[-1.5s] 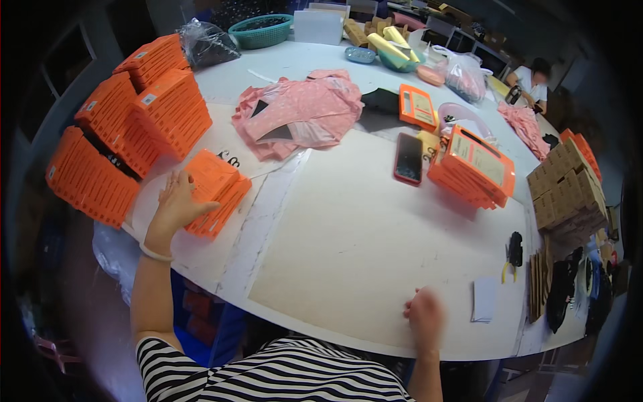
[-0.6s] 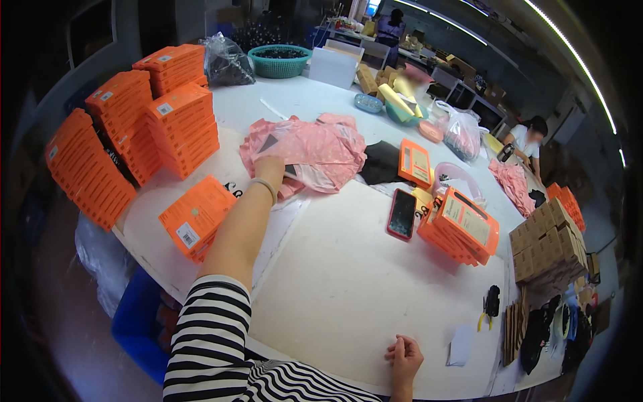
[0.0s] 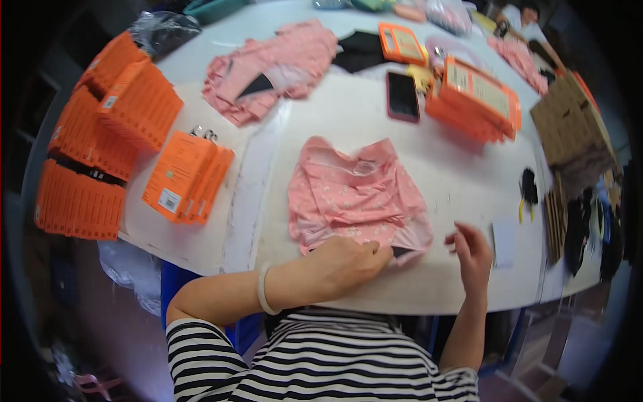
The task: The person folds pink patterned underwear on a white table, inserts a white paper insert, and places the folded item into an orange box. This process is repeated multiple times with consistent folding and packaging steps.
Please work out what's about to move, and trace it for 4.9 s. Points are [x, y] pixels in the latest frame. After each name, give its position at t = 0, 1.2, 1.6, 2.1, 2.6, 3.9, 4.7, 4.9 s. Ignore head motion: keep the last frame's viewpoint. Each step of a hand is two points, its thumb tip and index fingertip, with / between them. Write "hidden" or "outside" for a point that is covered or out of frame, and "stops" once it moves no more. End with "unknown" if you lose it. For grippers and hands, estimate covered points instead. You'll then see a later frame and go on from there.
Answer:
pink patterned underwear: [356, 199] [371, 226] [383, 231] [376, 232] [403, 216] [446, 269] [426, 256] [425, 252]
left hand: [370, 266]/[373, 252] [307, 146]/[309, 143] [303, 185]/[301, 174] [318, 186]/[316, 181] [327, 153]/[329, 146] [342, 265]/[339, 250] [381, 276]/[375, 285] [361, 283]/[365, 286]
right hand: [455, 237]/[455, 225] [423, 192]/[429, 187] [460, 204]/[468, 202] [446, 212]/[452, 208] [483, 174]/[494, 178] [550, 207]/[546, 207] [479, 180]/[477, 180] [480, 182]/[478, 181]

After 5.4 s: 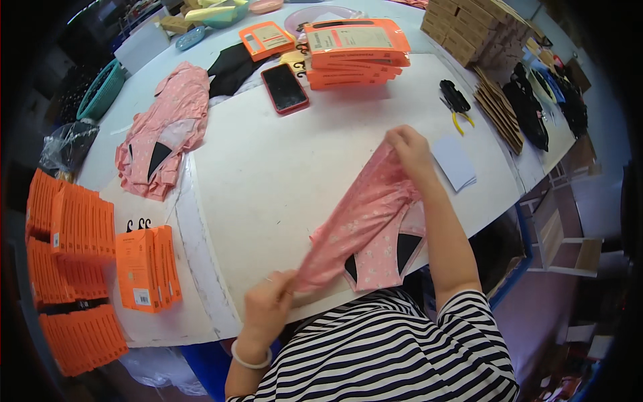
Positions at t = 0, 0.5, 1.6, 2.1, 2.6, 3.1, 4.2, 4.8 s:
pink patterned underwear: [367, 221] [369, 232] [290, 255] [291, 253] [292, 250] [288, 249] [338, 213] [342, 203]
left hand: [294, 279]/[294, 275] [319, 300]/[321, 291] [205, 239]/[200, 237] [223, 263]/[220, 246] [219, 246]/[216, 241] [213, 242]/[206, 235] [249, 175]/[244, 165] [259, 175]/[267, 165]
right hand: [387, 135]/[385, 133] [407, 133]/[403, 137] [362, 180]/[366, 172] [368, 182]/[367, 175] [363, 185]/[364, 180] [348, 186]/[358, 178] [386, 129]/[387, 121] [447, 175]/[456, 165]

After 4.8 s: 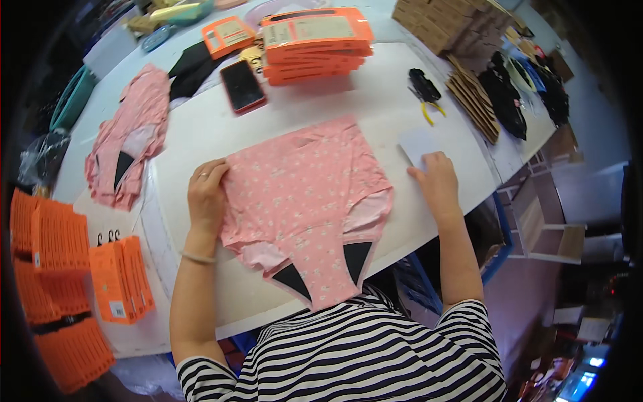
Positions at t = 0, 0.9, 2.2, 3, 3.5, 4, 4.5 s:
white paper insert: [419, 147] [288, 161] [294, 177] stops
left hand: [219, 177]/[226, 167] [228, 169]/[232, 161] [244, 187]/[241, 174] [285, 197]/[280, 171] [279, 184]/[278, 165] [271, 179]/[275, 167] [281, 197]/[278, 172]
right hand: [415, 167]/[425, 157] [332, 170]/[309, 157] [354, 139]/[349, 138] [350, 296]/[357, 271] [349, 280]/[352, 262] [359, 268]/[360, 259] [358, 290]/[354, 287]

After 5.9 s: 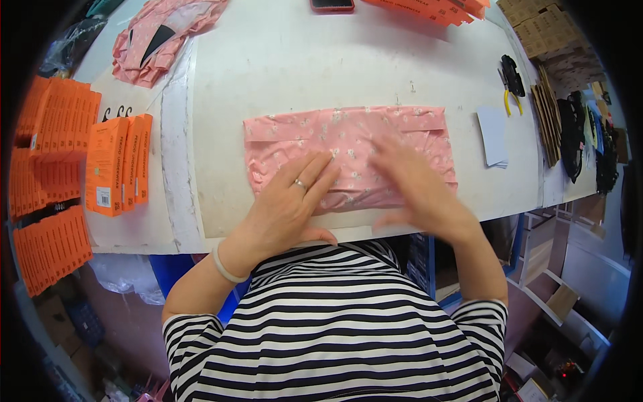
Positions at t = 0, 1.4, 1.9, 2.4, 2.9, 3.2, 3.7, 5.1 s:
pink patterned underwear: [350, 157] [359, 183] [366, 184] [367, 181] [366, 180] [362, 180] [343, 186] [335, 186]
left hand: [332, 231]/[338, 169] [342, 186]/[352, 170] [342, 191]/[358, 173] [339, 191]/[356, 172] [341, 190]/[356, 173] [341, 189]/[358, 172] [276, 195]/[281, 178] [270, 187]/[262, 178]
right hand: [380, 212]/[373, 155] [381, 197]/[387, 164] [442, 164]/[440, 151] [448, 186]/[459, 180] [449, 169]/[456, 175] [358, 203]/[364, 198] [339, 189]/[357, 189] [331, 178]/[361, 184]

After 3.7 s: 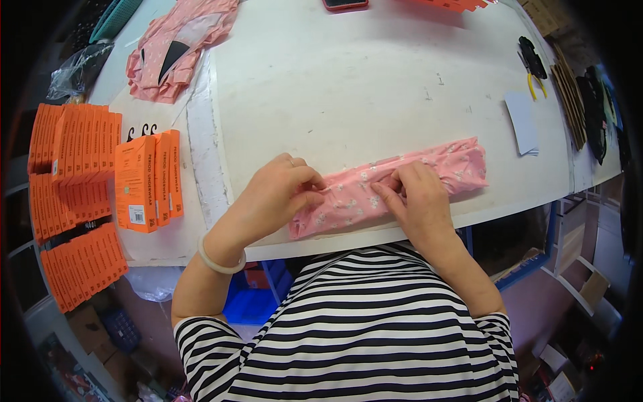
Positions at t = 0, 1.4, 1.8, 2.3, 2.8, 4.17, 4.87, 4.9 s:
pink patterned underwear: [382, 187] [374, 188] [378, 188] [409, 166] [421, 163] [424, 182] [425, 171] [428, 165]
left hand: [316, 201]/[320, 183] [309, 193]/[300, 185] [315, 202]/[309, 194] [364, 174]/[367, 197] [393, 147]/[401, 178] [420, 159]/[414, 148] [398, 169]/[406, 152] [397, 171]/[404, 153]
right hand: [378, 189]/[396, 189] [369, 179]/[399, 183] [362, 182]/[391, 179] [362, 178]/[382, 170] [389, 186]/[392, 149] [415, 234]/[412, 204] [434, 211]/[435, 189] [436, 204]/[440, 180]

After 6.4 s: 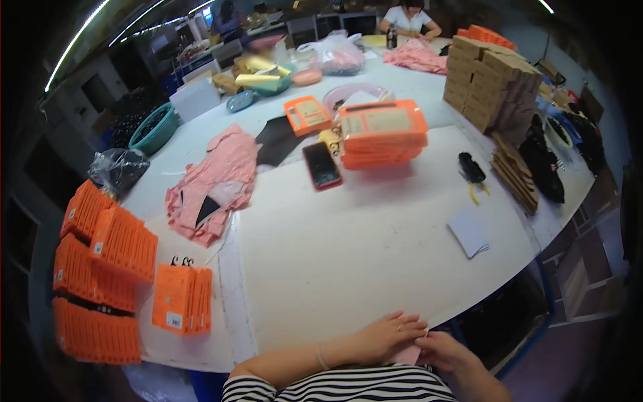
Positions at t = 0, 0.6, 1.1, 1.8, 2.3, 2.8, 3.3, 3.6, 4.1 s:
pink patterned underwear: [407, 353] [398, 294] [398, 289] [411, 239] hidden hidden hidden hidden hidden
orange packaging box: [382, 121] [382, 121] [380, 123] [328, 254] [343, 294] [343, 302] [351, 296] [350, 297] [360, 310]
left hand: [402, 351]/[424, 328] [397, 265]/[420, 243] [389, 149]/[383, 112] [341, 285]/[318, 234] [344, 330]/[326, 268] [344, 335]/[336, 284] [354, 326]/[346, 283] [358, 326]/[349, 284] [366, 345]/[360, 297]
right hand: [416, 341]/[407, 342] [405, 291]/[402, 276] [405, 294]/[398, 277] [424, 239]/[415, 215] [377, 285]/[370, 277] [366, 293]/[358, 283] [370, 284]/[358, 280] [377, 283]/[368, 279] [392, 300]/[388, 291]

